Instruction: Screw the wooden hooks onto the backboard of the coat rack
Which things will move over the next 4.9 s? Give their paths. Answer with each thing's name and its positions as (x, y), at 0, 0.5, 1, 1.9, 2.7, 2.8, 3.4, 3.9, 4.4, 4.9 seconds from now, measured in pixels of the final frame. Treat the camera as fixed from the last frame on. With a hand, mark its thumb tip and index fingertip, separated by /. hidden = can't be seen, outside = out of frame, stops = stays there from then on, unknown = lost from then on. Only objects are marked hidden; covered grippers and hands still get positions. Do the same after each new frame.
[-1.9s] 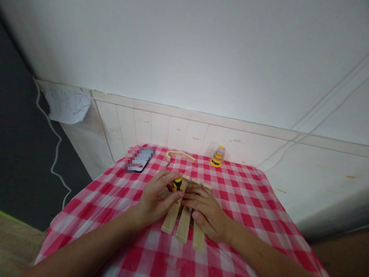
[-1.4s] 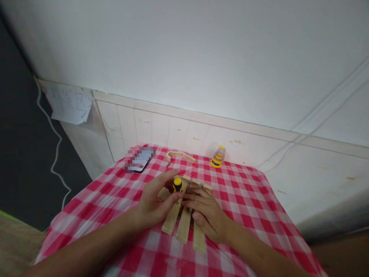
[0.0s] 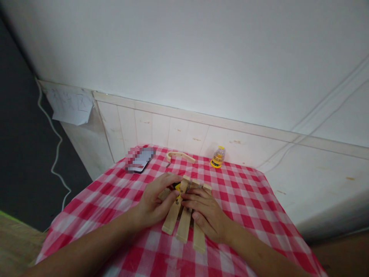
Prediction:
left hand: (175, 191)/(182, 179) (177, 190)/(181, 182) (175, 191)/(177, 174) (177, 191)/(179, 179) (173, 192)/(175, 179) (174, 192)/(175, 179) (174, 192)/(180, 179) (172, 189)/(174, 181) (171, 191)/(177, 181) (169, 191)/(181, 184)

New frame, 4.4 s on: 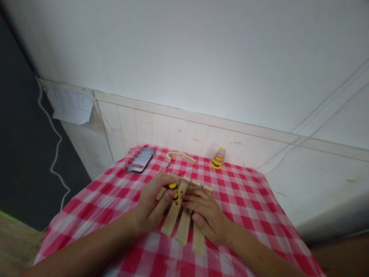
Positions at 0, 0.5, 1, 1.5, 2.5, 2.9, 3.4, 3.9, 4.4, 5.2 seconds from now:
yellow and black screwdriver: (174, 192) (175, 193) (173, 192) (173, 192) (174, 193) (173, 193) (175, 192) (178, 189) (177, 171) (184, 175)
left hand: (171, 191)/(177, 181) (169, 192)/(181, 185) (173, 195)/(177, 186) (171, 193)/(177, 184) (177, 194)/(181, 188) (176, 197)/(172, 187) (173, 195)/(176, 184) (179, 192)/(182, 180) (182, 174)/(177, 163) (188, 177)/(184, 168)

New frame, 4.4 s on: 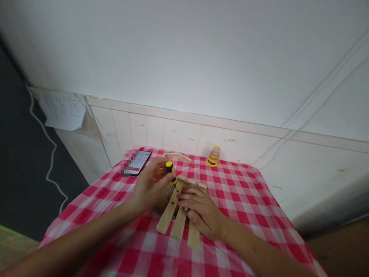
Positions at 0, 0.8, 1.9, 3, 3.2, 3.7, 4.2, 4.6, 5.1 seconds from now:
yellow and black screwdriver: (171, 171) (178, 175) (177, 175) (177, 177) stops
left hand: (176, 173)/(171, 163) (183, 176)/(178, 167) (180, 177)/(175, 165) (178, 178)/(178, 168) (177, 178)/(178, 167) (179, 181)/(179, 170) (175, 177)/(178, 169) (173, 178)/(179, 171) (177, 178)/(179, 170)

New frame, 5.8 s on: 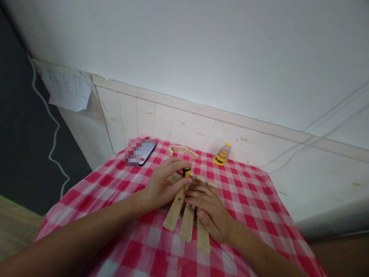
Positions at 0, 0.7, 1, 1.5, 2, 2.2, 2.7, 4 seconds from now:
yellow and black screwdriver: (186, 175) (187, 176) (187, 176) (185, 175) (186, 176) (186, 175) (178, 163) hidden
left hand: (188, 177)/(192, 166) (186, 174)/(191, 170) (185, 176)/(193, 174) (188, 177)/(190, 173) (184, 176)/(188, 172) (184, 175)/(189, 168) (178, 158)/(182, 147) unknown
right hand: (196, 212)/(185, 203) (196, 212)/(184, 202) (196, 211)/(184, 202) (196, 212)/(184, 202) (196, 212)/(184, 202) (196, 212)/(184, 202) (198, 212)/(186, 200) (222, 208)/(212, 196)

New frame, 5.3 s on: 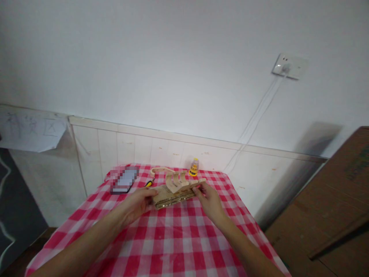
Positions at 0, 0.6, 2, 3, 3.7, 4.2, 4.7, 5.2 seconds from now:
coat rack backboard with three wooden hooks: (176, 192) (177, 197) (182, 200) (169, 199) (173, 194) (165, 201) stops
left hand: (160, 191)/(162, 188) (164, 199)/(158, 199) (170, 207)/(158, 203) (155, 194)/(159, 189) (153, 185)/(160, 181) (162, 191)/(167, 189) (160, 190)/(164, 187) (159, 189)/(164, 187)

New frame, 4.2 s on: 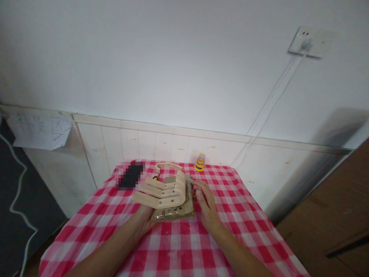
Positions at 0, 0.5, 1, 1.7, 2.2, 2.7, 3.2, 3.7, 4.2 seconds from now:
coat rack backboard with three wooden hooks: (171, 197) (170, 196) (169, 195) (174, 203) (186, 201) (189, 205) (183, 201) (180, 208) (177, 207)
left hand: (168, 186)/(173, 185) (165, 186)/(170, 182) (164, 185)/(169, 182) (172, 184)/(182, 185) (166, 189)/(167, 186) (133, 182)/(128, 173) (165, 202)/(165, 202) (160, 204)/(161, 194) (159, 195)/(157, 193)
right hand: (197, 190)/(191, 182) (191, 190)/(186, 180) (191, 190)/(186, 181) (197, 183)/(198, 174) (203, 181)/(199, 181) (207, 189)/(204, 187) (204, 196)/(202, 193) (195, 217)/(198, 196) (190, 221)/(191, 201)

